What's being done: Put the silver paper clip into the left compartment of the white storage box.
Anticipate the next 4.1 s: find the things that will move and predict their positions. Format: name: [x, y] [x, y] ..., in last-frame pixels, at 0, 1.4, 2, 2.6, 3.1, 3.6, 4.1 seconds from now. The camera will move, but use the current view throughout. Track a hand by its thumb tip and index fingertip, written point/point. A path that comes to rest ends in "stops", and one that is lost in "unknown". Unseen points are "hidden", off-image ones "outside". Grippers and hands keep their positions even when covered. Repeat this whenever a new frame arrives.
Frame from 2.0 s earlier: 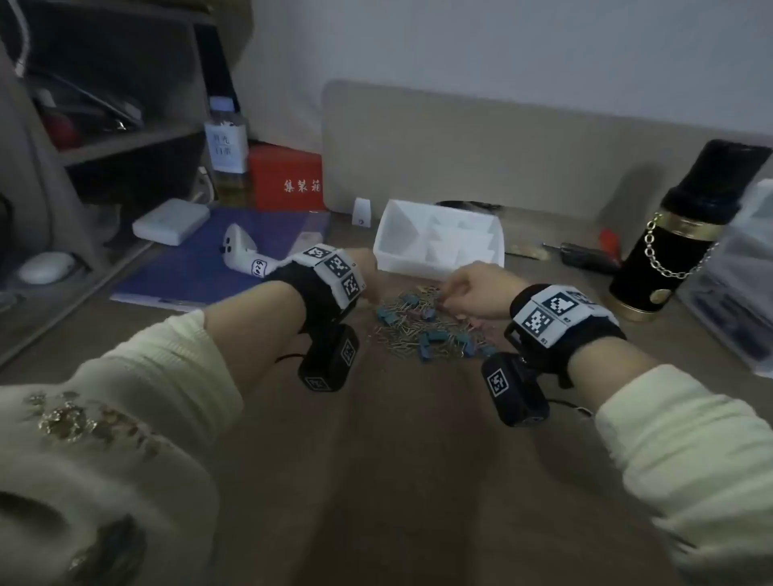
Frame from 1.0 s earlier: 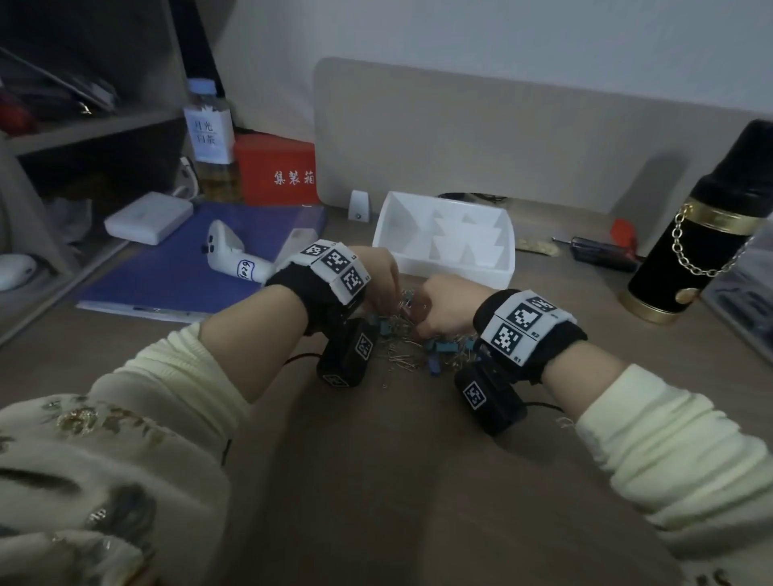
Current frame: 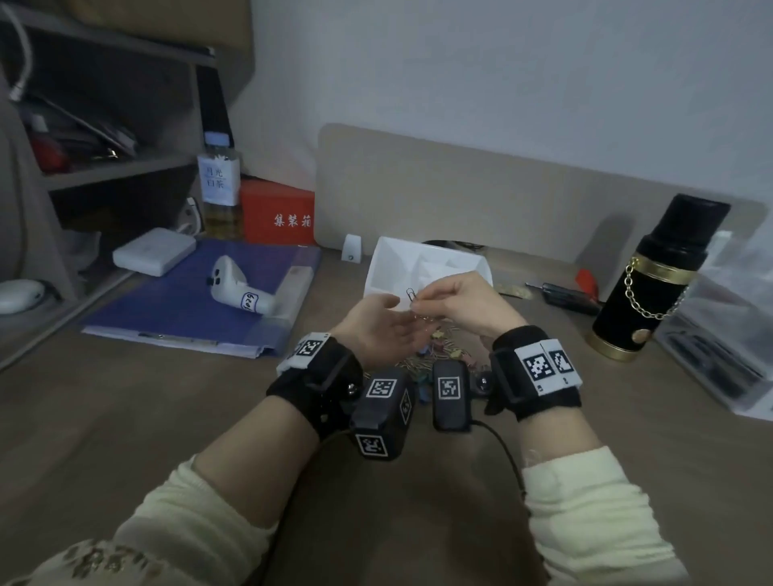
bunch of silver paper clips: [412, 296] [405, 329] [398, 330] [401, 325] [389, 325] stops
left hand: [402, 300]/[431, 313] [396, 307]/[418, 308] [391, 306]/[413, 307] [396, 302]/[418, 299] [379, 307]/[398, 302] [377, 300]/[405, 299] [385, 304]/[410, 306]
right hand: [412, 307]/[412, 305] [444, 371]/[441, 355] [448, 341]/[441, 341] [411, 297]/[406, 291] [432, 349]/[438, 336] [431, 364]/[429, 359] [437, 331]/[429, 339]

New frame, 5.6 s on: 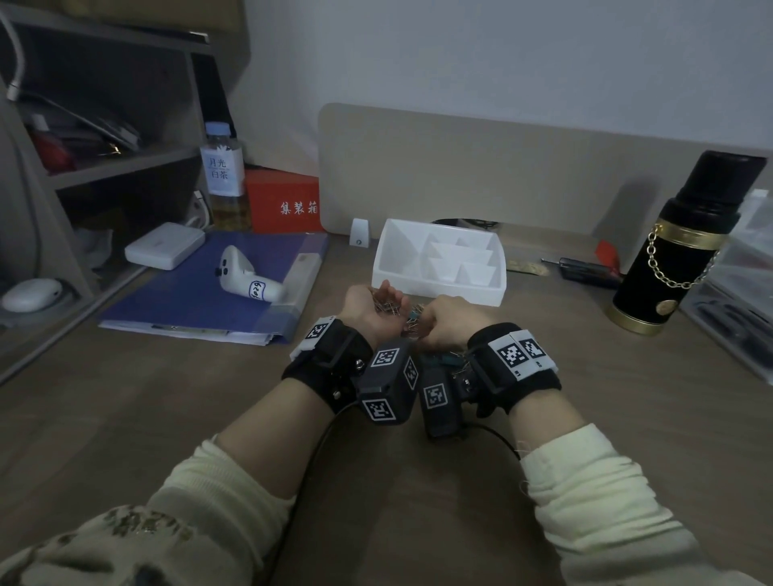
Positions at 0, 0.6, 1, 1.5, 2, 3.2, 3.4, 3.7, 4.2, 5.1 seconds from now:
bunch of silver paper clips: [388, 306] [390, 308] [400, 310] [412, 306] [401, 303] [407, 311] [408, 311] [416, 310] [398, 305] [397, 305]
left hand: [379, 293]/[391, 283] [381, 296]/[399, 286] [390, 294]/[412, 290] [408, 284]/[434, 289] [404, 286]/[409, 283] [402, 292]/[416, 293] [404, 293]/[420, 293] [424, 290]/[445, 281] [396, 288]/[404, 281] [392, 290]/[404, 285]
right hand: [419, 344]/[420, 341] [447, 313]/[440, 317] [444, 279]/[442, 282] [422, 290]/[410, 288] [424, 270]/[414, 269] [455, 315]/[454, 317] [439, 285]/[436, 289] [405, 290]/[402, 290] [433, 317]/[436, 309] [444, 348]/[434, 334]

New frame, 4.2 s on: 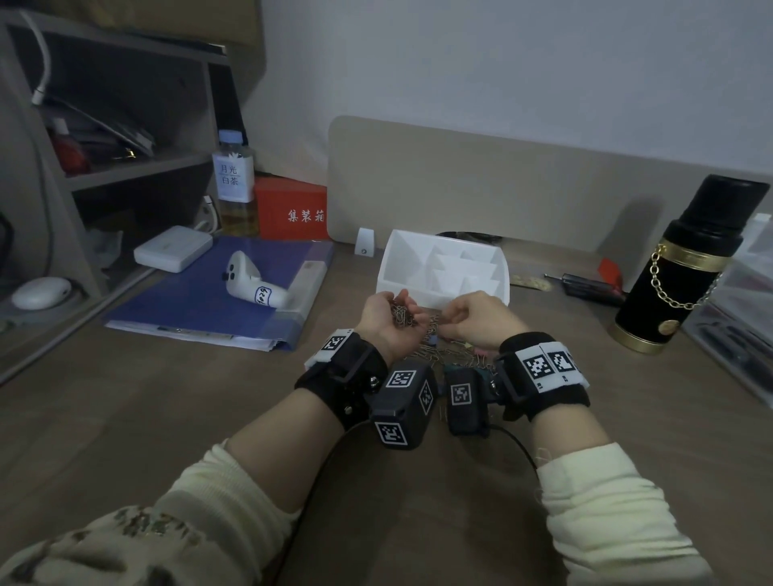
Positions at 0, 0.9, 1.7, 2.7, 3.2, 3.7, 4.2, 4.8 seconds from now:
bunch of silver paper clips: [402, 315] [402, 315] [402, 317] [384, 312] [388, 315] [396, 319] [405, 323] [398, 318]
left hand: [401, 298]/[409, 292] [396, 300]/[409, 295] [395, 301]/[410, 296] [391, 299]/[384, 298] [398, 301]/[388, 300] [399, 303]/[408, 298] [418, 310]/[434, 297] [407, 307]/[411, 301]
right hand: [437, 328]/[440, 320] [446, 360]/[437, 345] [451, 338]/[445, 344] [423, 309]/[419, 306] [424, 356]/[414, 344] [440, 333]/[429, 337] [408, 307]/[405, 309] [422, 282]/[412, 286]

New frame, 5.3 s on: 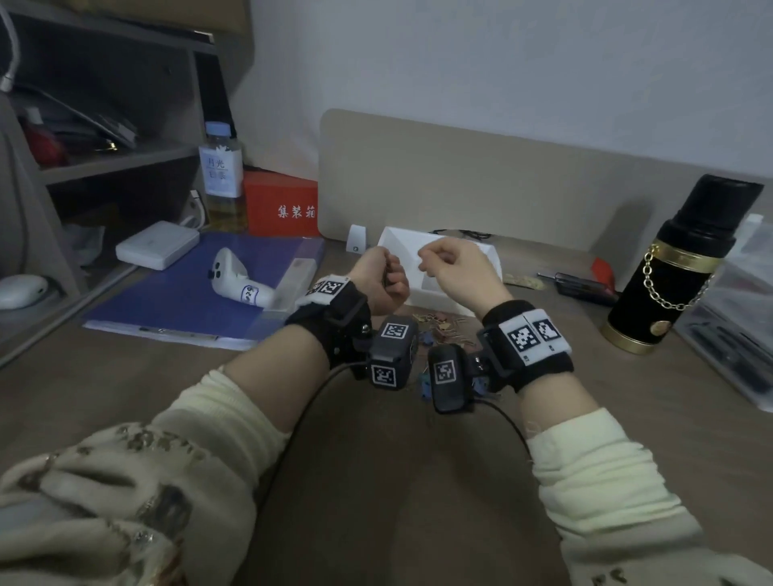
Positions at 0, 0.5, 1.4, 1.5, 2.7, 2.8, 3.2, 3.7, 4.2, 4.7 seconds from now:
bunch of silver paper clips: [388, 273] [391, 242] [389, 280] stops
bunch of silver paper clips: hidden hidden hidden hidden hidden hidden [409, 320] [374, 312] [339, 305] [349, 312]
left hand: [393, 263]/[389, 260] [380, 232]/[391, 234] [381, 215]/[400, 223] [388, 226]/[410, 228] [379, 311]/[387, 310] [382, 311]/[389, 312] [382, 305]/[406, 308] [394, 312]/[413, 312] [343, 293]/[360, 286] [354, 301]/[373, 297]
right hand: [424, 252]/[416, 259] [417, 247]/[405, 270] [432, 224]/[419, 229] [442, 233]/[430, 237] [395, 384]/[394, 375] [397, 379]/[399, 376] [412, 319]/[413, 320] [395, 306]/[391, 297] [401, 363]/[384, 329] [404, 359]/[393, 356]

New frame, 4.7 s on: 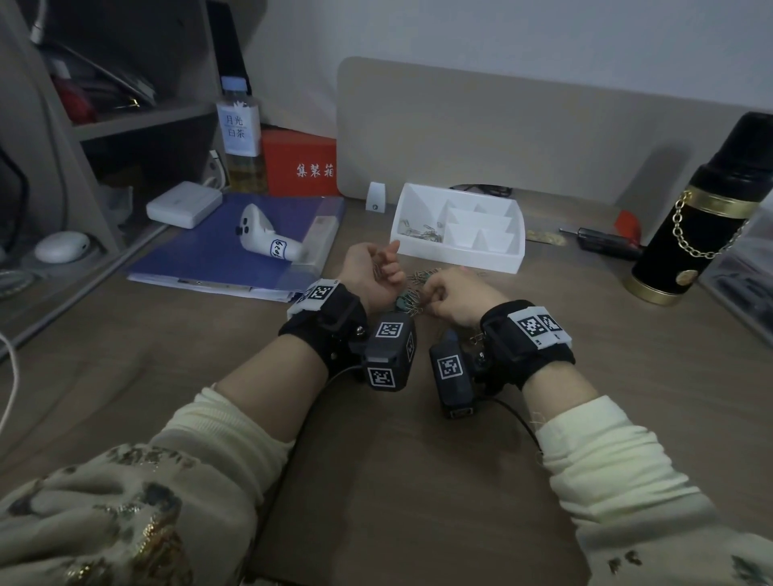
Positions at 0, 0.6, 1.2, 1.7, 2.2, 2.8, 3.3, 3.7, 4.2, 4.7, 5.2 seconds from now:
bunch of silver paper clips: [377, 261] [389, 269] [387, 267] [389, 268] [390, 270] [404, 271] [375, 268] [371, 272] [374, 273] [378, 271] [382, 268]
left hand: [381, 252]/[401, 246] [385, 252]/[408, 248] [385, 252]/[398, 246] [388, 256]/[403, 247] [387, 257]/[403, 250] [397, 257]/[427, 254] [374, 260]/[380, 245] [369, 262]/[372, 247] [371, 264]/[378, 249] [373, 261]/[386, 250] [379, 252]/[393, 246]
right hand: [431, 306]/[419, 304] [429, 274]/[425, 276] [428, 258]/[420, 252] [419, 293]/[414, 286] [436, 297]/[427, 299] [407, 247]/[407, 249] [420, 240]/[411, 233] [405, 273]/[406, 257] [414, 282]/[402, 284] [418, 259]/[412, 261] [415, 244]/[403, 239]

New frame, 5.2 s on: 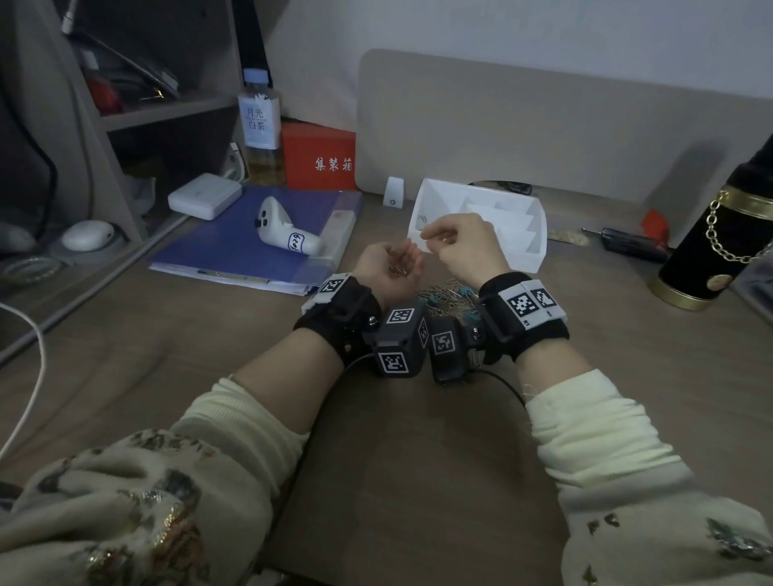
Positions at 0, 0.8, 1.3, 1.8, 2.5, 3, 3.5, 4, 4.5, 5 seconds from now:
teal binder clip: hidden hidden hidden hidden hidden hidden [427, 296] [429, 297] [445, 273] hidden
left hand: [396, 248]/[411, 242] [391, 251]/[404, 239] [397, 254]/[409, 245] [396, 253]/[418, 252] [418, 259]/[427, 249] [402, 255]/[395, 251] [394, 251]/[390, 249] [396, 252]/[393, 251] [397, 253]/[388, 254] [396, 250]/[395, 252]
right hand: [434, 240]/[422, 235] [436, 300]/[432, 294] [436, 277]/[436, 272] [419, 243]/[419, 237] [410, 240]/[406, 232] [439, 280]/[432, 262] [440, 298]/[438, 295] [434, 306]/[439, 300] [453, 273]/[455, 280] [434, 296]/[421, 297]

